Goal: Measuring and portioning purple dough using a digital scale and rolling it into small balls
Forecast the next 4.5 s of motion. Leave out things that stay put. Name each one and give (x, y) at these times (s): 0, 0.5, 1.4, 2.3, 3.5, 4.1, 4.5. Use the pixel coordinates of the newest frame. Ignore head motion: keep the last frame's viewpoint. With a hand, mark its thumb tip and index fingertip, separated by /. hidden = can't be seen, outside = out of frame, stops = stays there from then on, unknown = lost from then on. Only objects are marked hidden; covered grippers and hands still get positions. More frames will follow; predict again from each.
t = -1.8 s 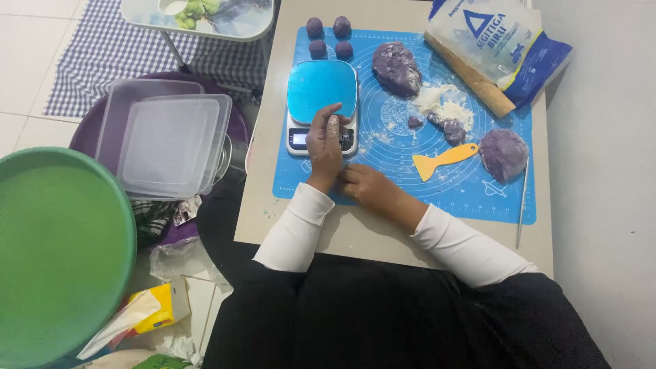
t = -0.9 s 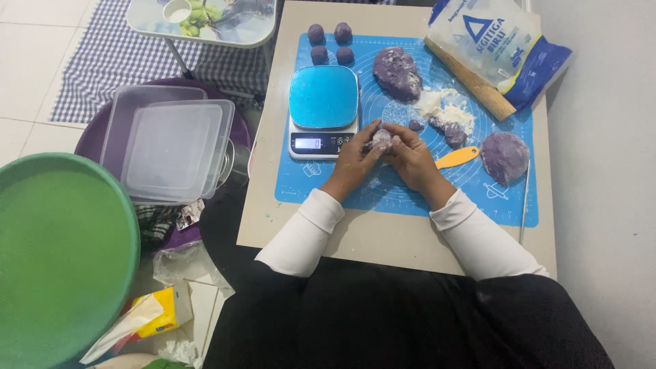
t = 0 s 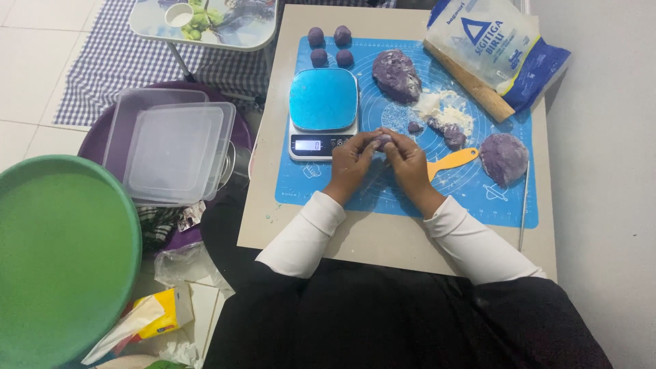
purple dough ball: (383, 141) (385, 143) (382, 144) (383, 152) (377, 149) (380, 148) (372, 148)
left hand: (376, 141)/(381, 135) (390, 155)/(386, 128) (372, 138)/(387, 135) (384, 151)/(395, 142) (371, 142)/(386, 143) (370, 146)/(384, 143) (369, 152)/(368, 114)
right hand: (385, 144)/(380, 130) (395, 134)/(390, 138) (379, 148)/(381, 146) (384, 145)/(381, 142) (379, 148)/(378, 150) (387, 140)/(387, 146) (374, 152)/(377, 132)

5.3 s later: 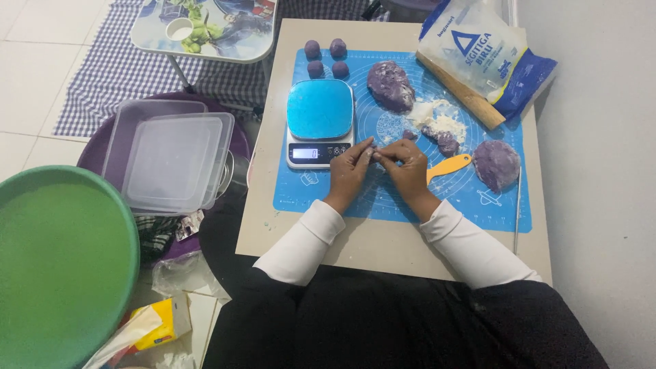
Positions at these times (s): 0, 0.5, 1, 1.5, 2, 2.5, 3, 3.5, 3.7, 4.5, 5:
purple dough ball: (374, 155) (376, 159) (376, 154) (379, 157) (379, 150) (371, 155) (371, 153) (379, 167) (379, 166) (366, 167) (367, 159)
left hand: (369, 151)/(373, 136) (379, 159)/(381, 137) (370, 152)/(383, 139) (374, 159)/(385, 134) (382, 156)/(378, 135) (366, 153)/(378, 139) (362, 147)/(378, 146) (386, 164)/(391, 160) (382, 160)/(391, 159) (362, 147)/(371, 131) (364, 145)/(376, 142)
right hand: (372, 154)/(378, 150) (375, 155)/(378, 149) (386, 145)/(386, 144) (379, 150)/(378, 146) (391, 141)/(380, 139) (371, 161)/(374, 146) (376, 157)/(375, 142) (377, 161)/(385, 126) (398, 151)/(373, 134) (395, 146)/(390, 126) (381, 155)/(384, 127)

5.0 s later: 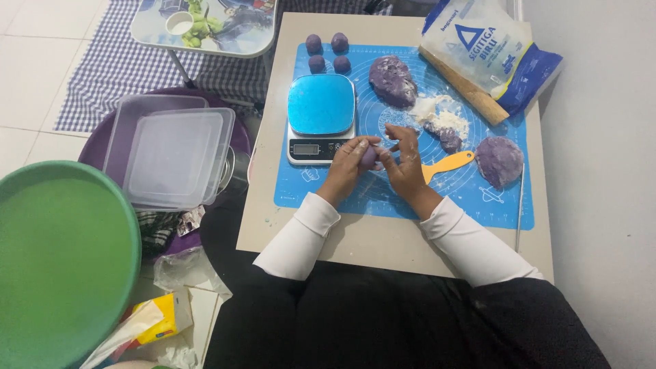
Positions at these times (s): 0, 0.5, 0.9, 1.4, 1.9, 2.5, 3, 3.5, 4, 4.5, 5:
purple dough ball: (369, 156) (363, 181) hidden hidden hidden (379, 161) hidden hidden hidden (353, 169) (374, 163)
left hand: (365, 142)/(378, 139) (358, 149)/(392, 140) (361, 142)/(377, 123) (336, 136)/(384, 133) (343, 136)/(386, 130) (354, 138)/(383, 143) (356, 143)/(391, 139) (350, 150)/(337, 148) (325, 134)/(368, 119) (323, 132)/(354, 116) (340, 138)/(373, 139)
right hand: (382, 152)/(386, 124) (347, 196)/(353, 146) (367, 172)/(369, 136) (351, 182)/(347, 143) (341, 182)/(330, 161) (358, 167)/(356, 144) (355, 163)/(349, 152) (336, 175)/(330, 159) (333, 182)/(330, 169) (340, 175)/(336, 142) (356, 167)/(349, 140)

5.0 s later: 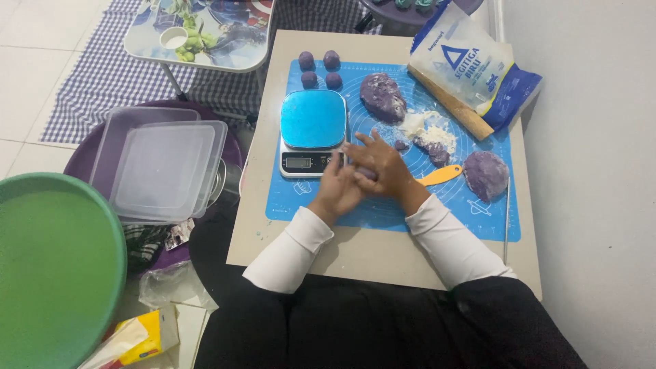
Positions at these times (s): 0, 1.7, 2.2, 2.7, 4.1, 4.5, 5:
purple dough ball: (366, 174) hidden (366, 167) hidden hidden (350, 156) (350, 146)
left hand: (333, 149)/(365, 150) (326, 143)/(355, 133) (343, 146)/(378, 157) (343, 163)/(334, 164) (344, 150)/(379, 149) (353, 155)/(358, 147) (336, 148)/(336, 128)
right hand: (349, 178)/(342, 152) (342, 178)/(333, 152) (351, 170)/(345, 144) (332, 199)/(324, 179) (338, 180)/(326, 159) (359, 159)/(353, 141) (349, 154)/(351, 133)

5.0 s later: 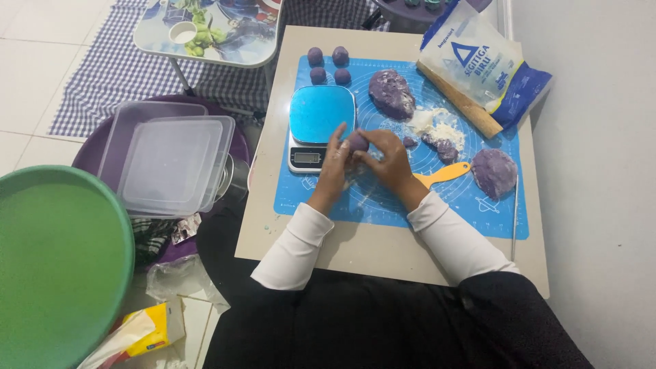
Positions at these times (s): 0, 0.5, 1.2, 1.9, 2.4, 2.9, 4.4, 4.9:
purple dough ball: (358, 142) (331, 110) (328, 114) (359, 64) hidden hidden (364, 69) (364, 69)
purple dough ball: (342, 77) (342, 77) (342, 77) (342, 77) (342, 77) (337, 75) (323, 126) (331, 104)
left hand: (344, 144)/(343, 125) (285, 138)/(287, 125) (264, 144)/(267, 130) (284, 141)/(289, 128) (289, 139)/(293, 126) (273, 140)/(276, 127) stops
right hand: (355, 151)/(358, 129) (328, 117)/(326, 94) (356, 89)/(353, 108) (350, 65)/(351, 56) (344, 76)/(343, 64) (341, 77)/(332, 63) (323, 117)/(320, 106) (325, 107)/(325, 95)

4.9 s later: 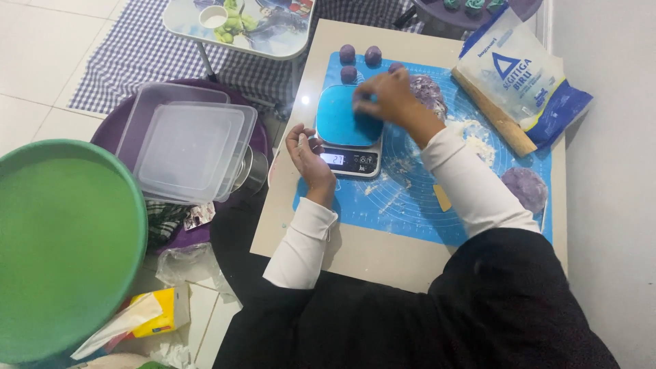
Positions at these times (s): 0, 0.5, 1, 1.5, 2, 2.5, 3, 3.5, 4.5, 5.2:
purple dough ball: (362, 107) (380, 74) stops
orange plastic dough scraper: (443, 197) (443, 197) (477, 196) (518, 174) (480, 157) (513, 202) (505, 185) (493, 182) (478, 182) (469, 151)
floury purple dough chunk: (477, 164) (477, 164) (477, 164) (477, 164) (469, 172) (479, 208) (474, 195) (473, 197) stops
small purple dough piece: (440, 153) (440, 153) hidden hidden hidden hidden (455, 186) (422, 165) (344, 114) (416, 155)
left hand: (301, 140)/(303, 128) (342, 140)/(345, 131) (447, 176)/(455, 154) (441, 160)/(446, 155) (441, 168)/(447, 162) (462, 204)/(456, 174) (453, 195)/(457, 173) (455, 195)/(456, 184) (339, 120)/(349, 109) (411, 163)/(417, 141)
right hand: (356, 109)/(357, 96) (466, 130)/(466, 122) (484, 192)/(481, 174) (512, 166)/(517, 158) (469, 144)/(468, 142) (496, 187)/(504, 186) (501, 174)/(506, 167) (497, 168)/(503, 162) (489, 175)/(497, 165) (412, 177)/(424, 150)

